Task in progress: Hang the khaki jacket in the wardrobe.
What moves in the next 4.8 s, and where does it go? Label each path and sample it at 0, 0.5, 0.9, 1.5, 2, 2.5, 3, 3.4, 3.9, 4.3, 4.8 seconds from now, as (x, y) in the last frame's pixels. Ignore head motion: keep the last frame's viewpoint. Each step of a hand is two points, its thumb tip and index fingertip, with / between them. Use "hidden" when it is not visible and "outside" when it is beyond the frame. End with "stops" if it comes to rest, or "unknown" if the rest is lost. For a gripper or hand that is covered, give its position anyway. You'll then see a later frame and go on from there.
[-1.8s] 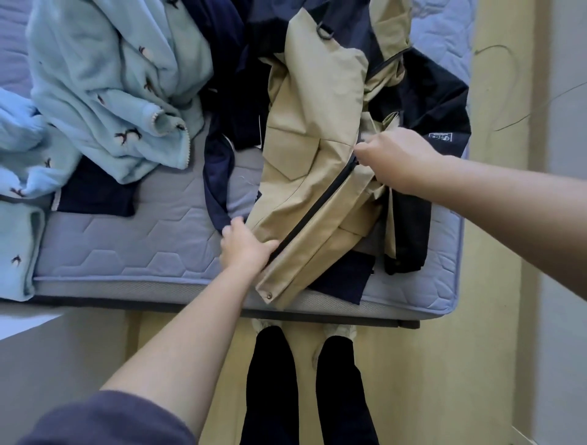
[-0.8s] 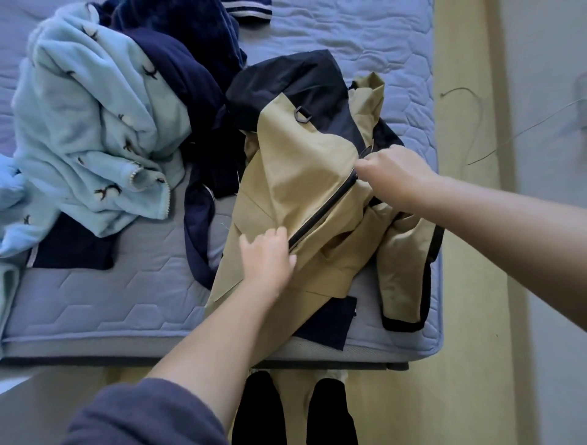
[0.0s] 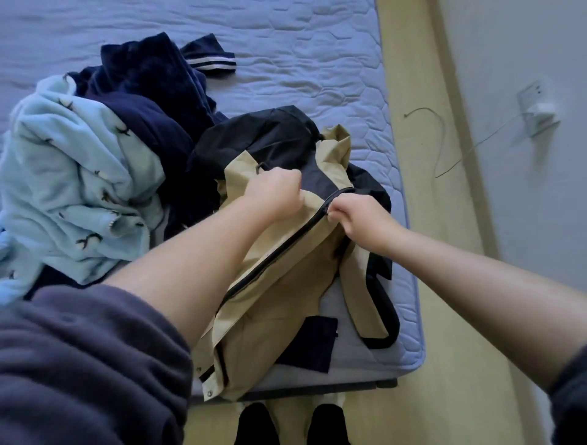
khaki and black jacket: (289, 239) (309, 251) (305, 257) (275, 297) hidden hidden hidden hidden hidden hidden hidden
left hand: (297, 185)/(291, 187) (322, 210)/(311, 202) (306, 201)/(322, 187) (212, 171)/(223, 180) unknown
right hand: (333, 212)/(331, 221) (333, 245)/(329, 244) (354, 199)/(355, 204) (358, 192)/(344, 177) unknown

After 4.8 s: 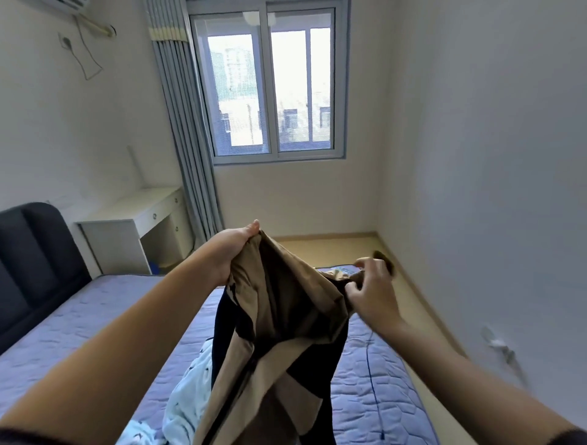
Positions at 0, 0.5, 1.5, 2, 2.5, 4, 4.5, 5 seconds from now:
khaki and black jacket: (280, 358) (284, 358) (263, 353) (280, 429) hidden hidden hidden hidden
left hand: (263, 222)/(265, 244) (238, 216)/(239, 239) (219, 217)/(226, 235) outside/(12, 354) unknown
right hand: (351, 283)/(352, 268) (322, 300)/(323, 295) (329, 281)/(322, 278) (245, 186)/(228, 217) unknown

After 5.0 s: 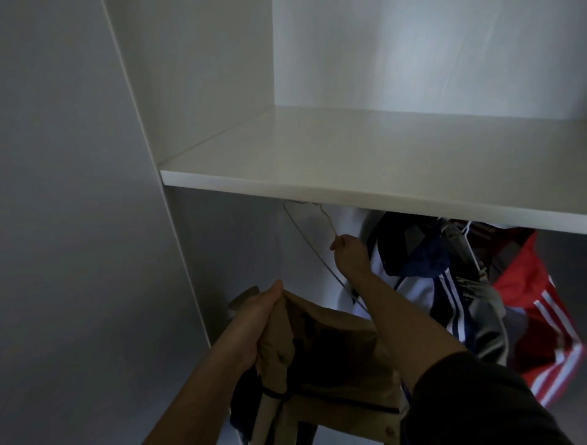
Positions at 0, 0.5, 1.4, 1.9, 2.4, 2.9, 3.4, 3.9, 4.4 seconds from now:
khaki and black jacket: (312, 385) outside outside outside hidden hidden outside (374, 396) (369, 304)
pale pink wire hanger: (321, 243) (417, 325) hidden hidden hidden hidden outside (386, 328) (372, 229)
left hand: (284, 283)/(295, 297) (330, 355)/(336, 378) outside outside unknown
right hand: (341, 240)/(332, 252) (446, 333)/(445, 360) unknown

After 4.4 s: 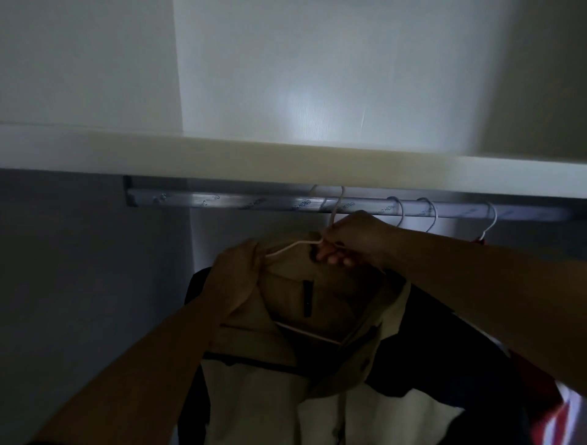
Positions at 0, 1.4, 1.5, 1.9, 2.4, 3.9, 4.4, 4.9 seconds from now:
khaki and black jacket: (335, 376) (332, 405) (333, 407) (331, 406) (348, 410) (339, 391) (314, 375) (289, 361)
pale pink wire hanger: (323, 261) (317, 263) (317, 263) (317, 263) (317, 263) (315, 256) (308, 242) (294, 240)
left hand: (260, 246)/(258, 258) (241, 282)/(247, 283) (241, 282)/(249, 284) (258, 387)/(264, 381) (316, 396)/(316, 404) (336, 287)/(321, 265) (293, 277)/(302, 282) (264, 269)/(245, 276)
right hand: (321, 231)/(318, 247) (305, 362)/(313, 356) (302, 358)/(310, 344) (306, 384)/(313, 374) (317, 359)/(314, 362) (347, 334)/(345, 315) (316, 351)/(310, 315) (311, 263)/(298, 290)

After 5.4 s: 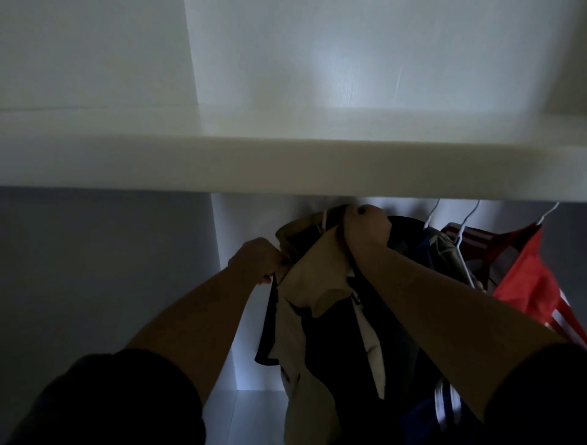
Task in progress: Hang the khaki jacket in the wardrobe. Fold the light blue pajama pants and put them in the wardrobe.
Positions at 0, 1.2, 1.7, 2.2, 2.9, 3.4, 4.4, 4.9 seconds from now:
khaki and black jacket: (321, 339) (316, 437) (285, 444) (269, 430) outside outside hidden hidden
pale pink wire hanger: (324, 223) (299, 239) (283, 235) (241, 232) (245, 232) (285, 274) hidden hidden
navy and gray hooded jacket: (417, 349) (417, 349) (421, 419) (364, 387) (332, 370) (332, 370) hidden hidden
gray-olive jacket: (454, 266) (454, 266) (454, 266) (454, 266) (438, 438) outside hidden hidden
left hand: (282, 269)/(274, 275) (313, 284)/(296, 277) (293, 333)/(284, 346) (253, 333)/(252, 335) (235, 364)/(222, 340) outside unknown
right hand: (352, 207)/(351, 226) (307, 384)/(302, 335) (423, 340)/(423, 337) (392, 352)/(386, 304) (458, 352)/(454, 329) outside unknown

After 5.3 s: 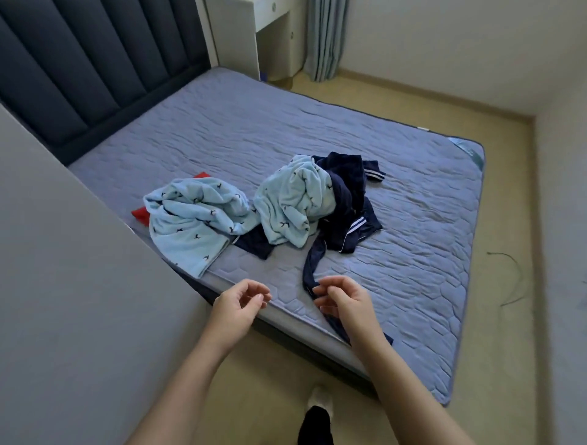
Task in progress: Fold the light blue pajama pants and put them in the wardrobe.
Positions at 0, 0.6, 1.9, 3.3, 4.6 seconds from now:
light blue pajama pants: (195, 220) (195, 220) (295, 206) (270, 255) (337, 329)
light blue pajama top: (293, 200) (293, 200) (293, 200) (235, 193) (269, 215)
navy garment with white trim: (338, 229) (338, 229) (338, 229) (267, 182) (293, 216)
left hand: (258, 297)/(267, 296) (231, 229)/(231, 227) (311, 193)/(310, 185) (261, 207)/(262, 202) (297, 265)/(293, 264)
right hand: (330, 289)/(318, 286) (273, 207)/(271, 206) (316, 184)/(314, 182) (282, 213)/(284, 210) (399, 309)/(397, 304)

